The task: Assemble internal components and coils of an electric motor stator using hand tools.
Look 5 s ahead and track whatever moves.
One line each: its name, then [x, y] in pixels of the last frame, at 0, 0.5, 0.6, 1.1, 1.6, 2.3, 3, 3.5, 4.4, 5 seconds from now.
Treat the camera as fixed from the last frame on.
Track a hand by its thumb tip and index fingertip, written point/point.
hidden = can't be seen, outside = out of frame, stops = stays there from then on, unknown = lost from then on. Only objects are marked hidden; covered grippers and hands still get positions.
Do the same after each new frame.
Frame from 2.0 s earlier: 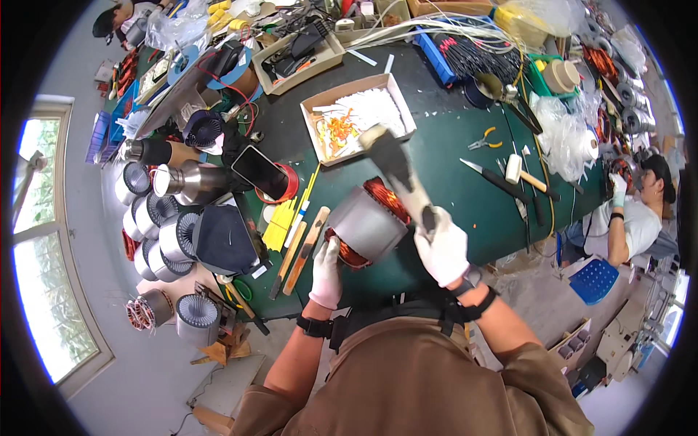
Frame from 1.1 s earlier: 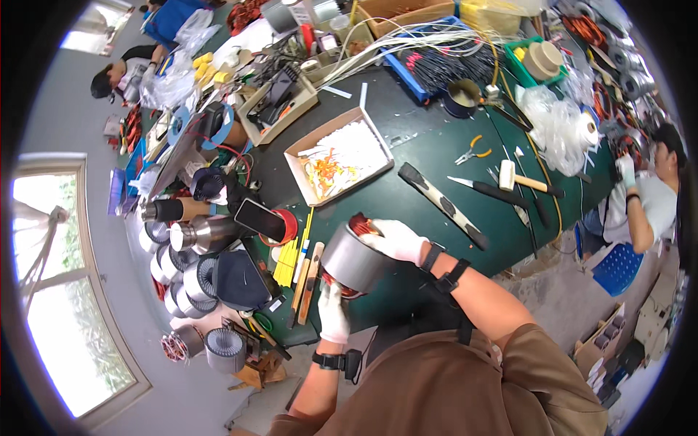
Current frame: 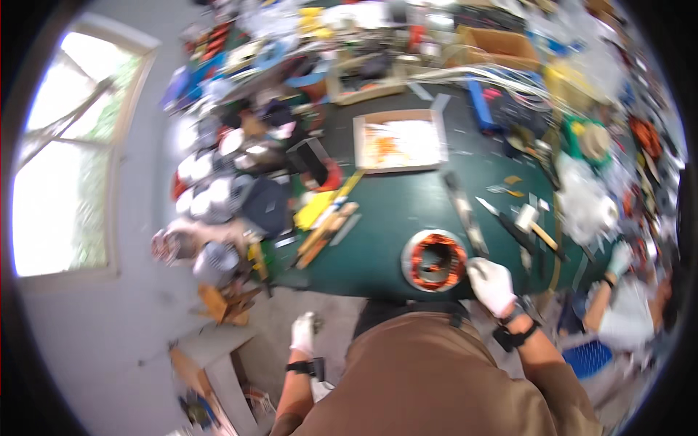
steel stator with copper windings: [434, 262] [436, 260] [435, 261] [436, 258] [436, 261] [464, 282] [436, 257] [425, 222] [440, 224] [430, 228]
black and off-white hammer: [464, 213] [464, 213] [464, 213] [464, 213] [464, 213] [464, 213] [464, 213] [457, 207] [478, 229] [465, 207]
dark navy cloth pad: [265, 207] [265, 207] [265, 207] [249, 209] [381, 234] [402, 206] stops
left hand: [310, 310]/[317, 312] [289, 270]/[290, 266] [272, 246]/[268, 240] [237, 216]/[239, 210] [354, 235]/[353, 223] [450, 274]/[437, 259] [419, 249]/[412, 234] [428, 204]/[427, 193] [433, 211]/[435, 198] [440, 254]/[432, 247]
right hand: [473, 269]/[471, 267] [434, 270]/[432, 267] [413, 279]/[414, 276] [425, 300]/[430, 300] [453, 270]/[471, 263] [479, 292]/[494, 281] [456, 265]/[471, 254] [458, 237]/[474, 228] [470, 280]/[482, 278] [472, 258]/[485, 255]

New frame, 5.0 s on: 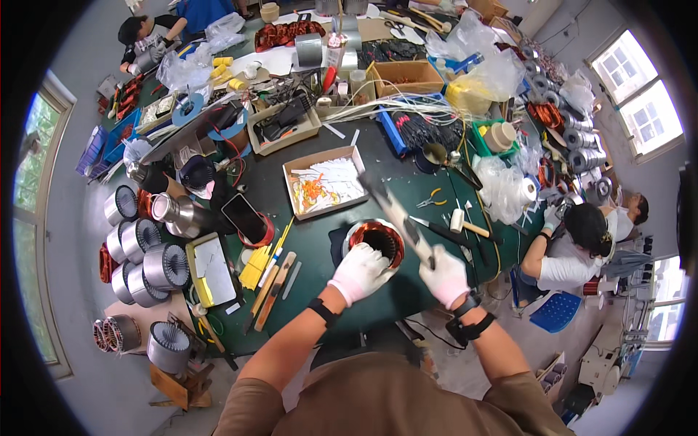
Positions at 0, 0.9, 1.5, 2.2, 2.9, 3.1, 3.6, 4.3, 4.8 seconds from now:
steel stator with copper windings: [373, 247] [369, 238] [376, 242] [373, 243] [370, 243] [370, 244] [370, 244] [356, 249] [370, 244]
black and off-white hammer: [398, 218] [439, 171] [399, 217] [396, 228] [398, 230] [408, 217] [386, 244] [419, 239] [422, 231]
left hand: [391, 267]/[381, 264] [395, 256]/[382, 257] [396, 259]/[382, 260] [404, 269]/[389, 262] [391, 271]/[383, 264] [357, 271]/[359, 264] [315, 282]/[316, 276] [387, 258]/[378, 259] [366, 253]/[362, 246]
right hand: [423, 259]/[433, 253] [435, 242]/[446, 227] [428, 259]/[435, 253] [426, 261]/[434, 252] [425, 268]/[434, 261] [430, 267]/[439, 253] [418, 283]/[426, 275] [445, 263]/[452, 257] [428, 253]/[427, 246]

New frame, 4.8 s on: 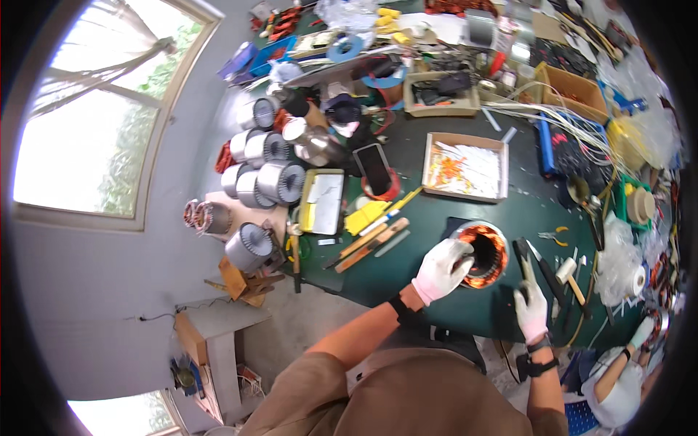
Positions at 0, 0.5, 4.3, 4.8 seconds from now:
large wooden mallet: [296, 256] [295, 242] [502, 281] [603, 222]
left hand: [467, 262]/[468, 254] [309, 251]/[298, 248] [453, 226]/[471, 226] [447, 236]/[461, 230]
right hand: [520, 294]/[523, 287] [491, 332]/[494, 328] [505, 334]/[518, 333] [593, 269]/[588, 273]

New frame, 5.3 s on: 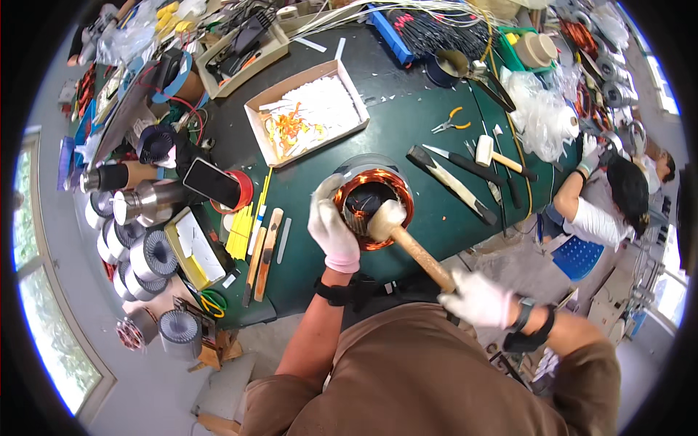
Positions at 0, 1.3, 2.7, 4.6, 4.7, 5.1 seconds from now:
large wooden mallet: [419, 253] [454, 233] [442, 218] [478, 185] [422, 245] [435, 231]
left hand: [319, 202]/[332, 180] [324, 185]/[340, 173] [334, 212]/[326, 194] [326, 199]/[332, 175] [325, 193]/[334, 171] [329, 199]/[339, 180]
right hand: [451, 297]/[461, 283] [469, 251]/[476, 242] [453, 252]/[462, 240] [466, 254]/[475, 248] [451, 278]/[464, 268] [467, 271]/[481, 260]

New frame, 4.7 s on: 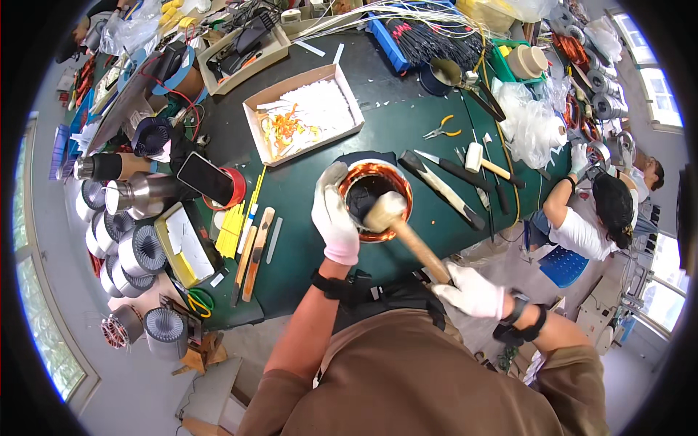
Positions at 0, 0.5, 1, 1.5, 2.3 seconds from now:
large wooden mallet: [416, 245] [429, 232] [467, 194] [435, 238] [468, 221]
left hand: [323, 188]/[333, 169] [327, 195]/[337, 178] [341, 201]/[342, 180] [350, 204]/[353, 183] [392, 233]/[384, 235]
right hand: [443, 277]/[456, 268] [459, 270]/[473, 260] [465, 259]/[480, 248] [464, 265]/[477, 257] [463, 255]/[473, 247]

